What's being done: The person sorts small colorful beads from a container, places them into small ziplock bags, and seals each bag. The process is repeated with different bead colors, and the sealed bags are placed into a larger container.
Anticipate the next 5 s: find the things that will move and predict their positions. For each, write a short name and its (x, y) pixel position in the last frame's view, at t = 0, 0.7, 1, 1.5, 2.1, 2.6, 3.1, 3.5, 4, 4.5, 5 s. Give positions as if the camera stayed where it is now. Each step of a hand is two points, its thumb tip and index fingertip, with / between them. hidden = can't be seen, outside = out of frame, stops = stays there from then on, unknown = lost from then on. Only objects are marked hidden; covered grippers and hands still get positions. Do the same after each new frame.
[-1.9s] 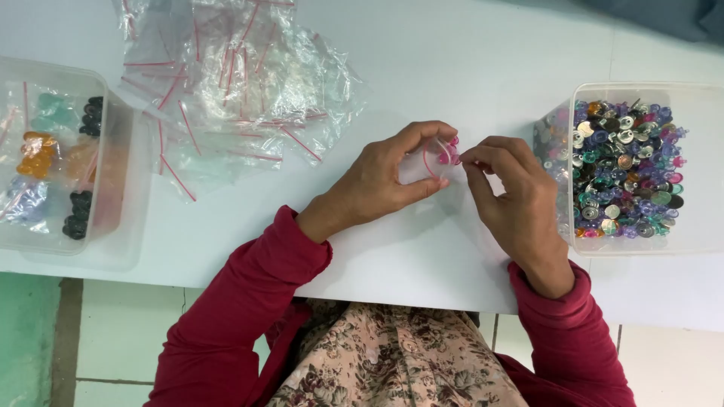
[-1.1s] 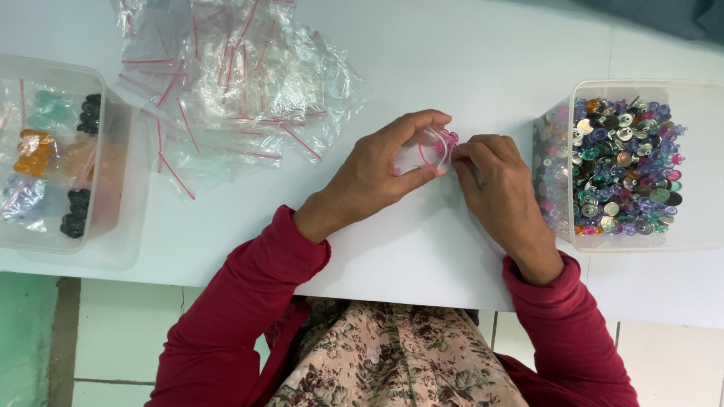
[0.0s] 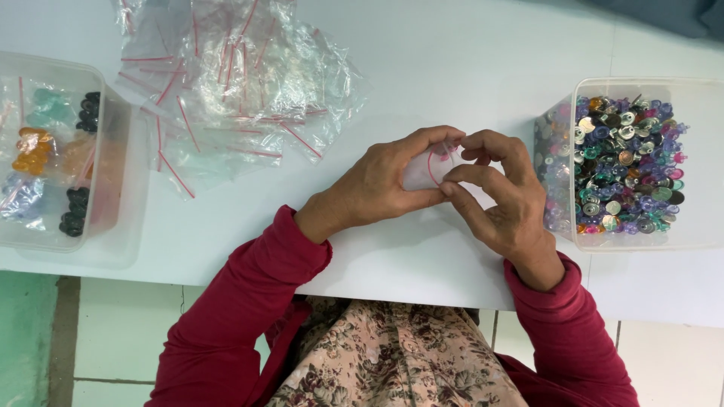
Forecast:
small clear ziplock bag with red seal: (428, 167) (412, 124) (418, 149) (424, 162) (417, 141) (424, 157) (423, 155) (420, 150) (421, 166) (461, 152) (462, 125)
bunch of pink buttons: (449, 147) (448, 141) (449, 135) (450, 149) (388, 158) (395, 162) (402, 166) (401, 165) (402, 178) (450, 163) (445, 136)
left hand: (449, 196)/(457, 135) (430, 148)/(423, 77) (441, 171)/(444, 114) (448, 185)/(456, 126) (443, 169)/(442, 99) (446, 180)/(451, 123) (448, 180)/(452, 118) (444, 173)/(447, 111) (446, 191)/(454, 130) (443, 187)/(454, 136) (440, 151)/(451, 122)
right hand: (446, 179)/(448, 177) (445, 158)/(448, 138) (451, 160)/(451, 149) (445, 170)/(447, 156) (453, 130)/(437, 121) (476, 145)/(466, 141) (463, 136)/(452, 124) (450, 147)/(445, 147) (477, 168)/(444, 160) (464, 147)/(478, 148) (456, 137)/(457, 111)

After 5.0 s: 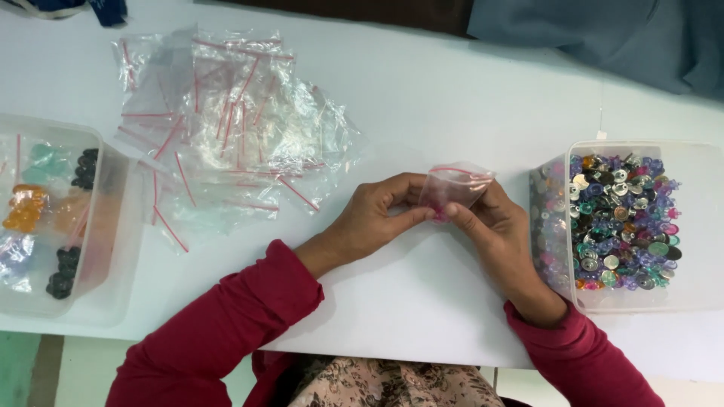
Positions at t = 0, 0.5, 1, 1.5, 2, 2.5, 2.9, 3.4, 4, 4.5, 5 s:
small clear ziplock bag with red seal: (455, 192) (458, 186) (456, 205) (454, 186) (464, 191) (463, 189) (467, 192) (458, 188) (463, 205) (451, 188) (448, 182)
left hand: (434, 216)/(443, 189) (430, 221)/(437, 177) (429, 213)/(428, 208) (421, 188)/(431, 201) (430, 205)/(442, 197) (435, 222)/(432, 217) (435, 216)/(430, 211) (426, 199)/(424, 204) (432, 208)/(431, 200) (425, 200)/(423, 201) (426, 198)/(422, 206)
right hand: (449, 204)/(450, 177) (442, 203)/(448, 202) (451, 216)/(483, 164) (447, 216)/(450, 203) (440, 215)/(445, 204) (450, 215)/(456, 199) (445, 214)/(448, 209) (449, 208)/(452, 207) (442, 213)/(445, 208) (443, 203)/(445, 204) (438, 213)/(443, 212)

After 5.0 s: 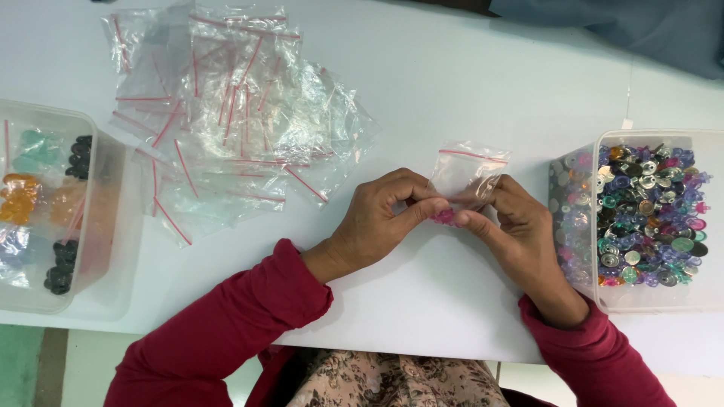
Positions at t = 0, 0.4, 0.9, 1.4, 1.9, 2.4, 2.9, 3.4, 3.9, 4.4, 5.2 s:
small clear ziplock bag with red seal: (465, 181) (472, 187) (467, 185) (471, 194) (480, 204) (482, 209) (460, 212) (454, 212) (451, 208) (453, 211) (455, 213)
bunch of pink buttons: (445, 216) (448, 214) (446, 212) (452, 221) (460, 231) (464, 236) (450, 229) (443, 231) (436, 224) (439, 226) (445, 227)
left hand: (443, 199)/(437, 206) (448, 215)/(445, 209) (448, 205)/(439, 206) (448, 213)/(439, 216) (454, 226)/(447, 225) (459, 231)/(450, 229) (447, 204)/(444, 206) (443, 197)/(442, 192) (440, 194)/(439, 188) (443, 198)/(443, 196) (443, 205)/(444, 201)
right hand: (454, 213)/(459, 212) (456, 213)/(463, 211) (453, 201)/(456, 200) (455, 207)/(460, 207) (477, 201)/(480, 201) (482, 203)/(488, 201) (483, 197)/(483, 193) (483, 194)/(483, 187) (483, 190)/(486, 186) (483, 193)/(487, 190) (486, 198)/(490, 190)

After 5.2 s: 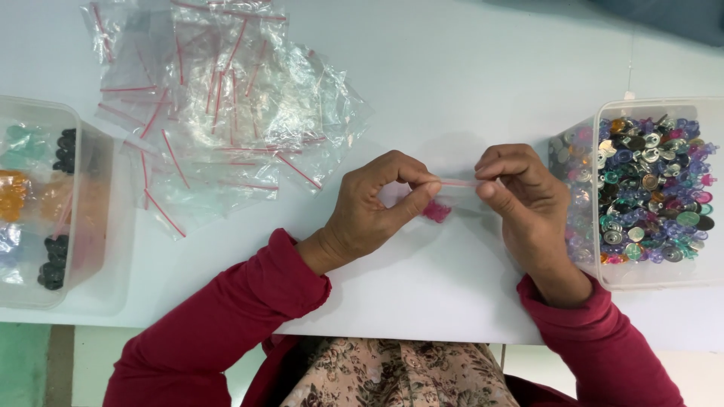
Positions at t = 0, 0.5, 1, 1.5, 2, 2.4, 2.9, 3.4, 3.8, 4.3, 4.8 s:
small clear ziplock bag with red seal: (446, 197) (451, 202) (446, 198) (438, 194) (433, 182) (335, 202) (110, 175) (1, 164) (8, 159) stops
bunch of pink buttons: (436, 211) (419, 222) (424, 224) (417, 220) (419, 218) (354, 241) (104, 164) outside (6, 158) stops
left hand: (433, 189)/(433, 185) (434, 185)/(435, 179) (442, 187)/(432, 191) (432, 182)/(424, 184) (410, 188)/(407, 182) (283, 229)/(279, 233) (59, 310)/(70, 301) (58, 253)/(39, 224) (73, 223)/(61, 197) (283, 246)/(273, 187) (612, 260)/(590, 243)
right hand: (478, 180)/(482, 172) (423, 220)/(428, 214) (420, 211)/(419, 214) (429, 207)/(433, 216) (438, 212)/(428, 211) (362, 230)/(352, 218) (74, 200)/(26, 139) outside outside (365, 121)/(353, 112) (683, 247)/(679, 190)

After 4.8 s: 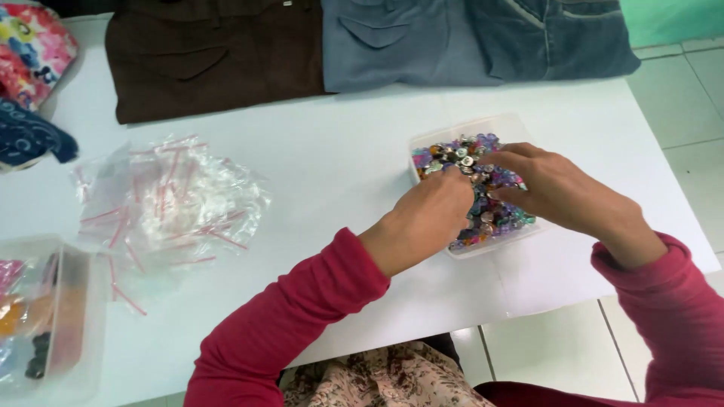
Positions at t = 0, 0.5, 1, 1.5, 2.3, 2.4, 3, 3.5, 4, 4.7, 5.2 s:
left hand: (468, 222)/(445, 214) (454, 213)/(453, 161) (444, 212)/(443, 187) (472, 197)/(467, 163) (487, 188)/(490, 173) (497, 166)/(494, 161) (489, 153)/(489, 151) (473, 170)/(493, 167) (480, 175)/(498, 156) (345, 212)/(345, 179) (339, 205)/(347, 185)
right hand: (497, 195)/(480, 160) (497, 198)/(484, 152) (529, 178)/(495, 155) (515, 177)/(485, 153) (515, 187)/(485, 179) (512, 187)/(486, 178) (520, 176)/(493, 163) (491, 196)/(478, 177) (498, 185)/(485, 174) (363, 213)/(349, 213) (364, 215)/(351, 211)

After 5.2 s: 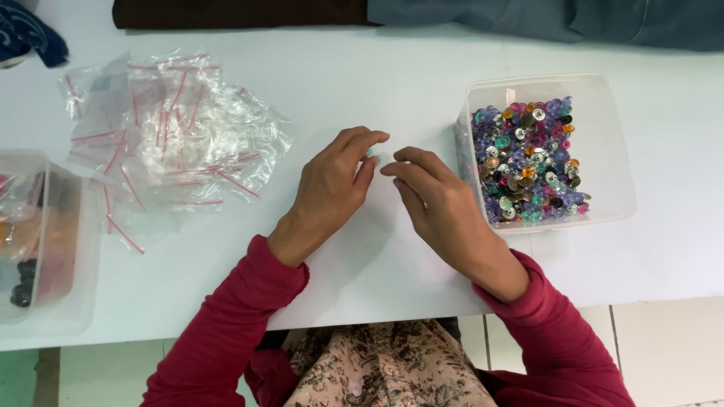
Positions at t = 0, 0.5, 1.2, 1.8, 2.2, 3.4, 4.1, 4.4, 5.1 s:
left hand: (369, 161)/(384, 138) (529, 209)/(522, 199) (517, 186)/(536, 171) (527, 178)/(544, 168) (522, 179)/(539, 162) (362, 170)/(367, 151) (482, 142)/(485, 144) (478, 142)/(479, 147) (487, 145)/(493, 130)
right hand: (400, 177)/(385, 169) (552, 191)/(545, 179) (558, 185)/(548, 160) (584, 167)/(580, 145) (554, 184)/(540, 176) (388, 175)/(374, 157) (506, 151)/(497, 140) (510, 156)/(499, 142) (509, 154)/(507, 113)

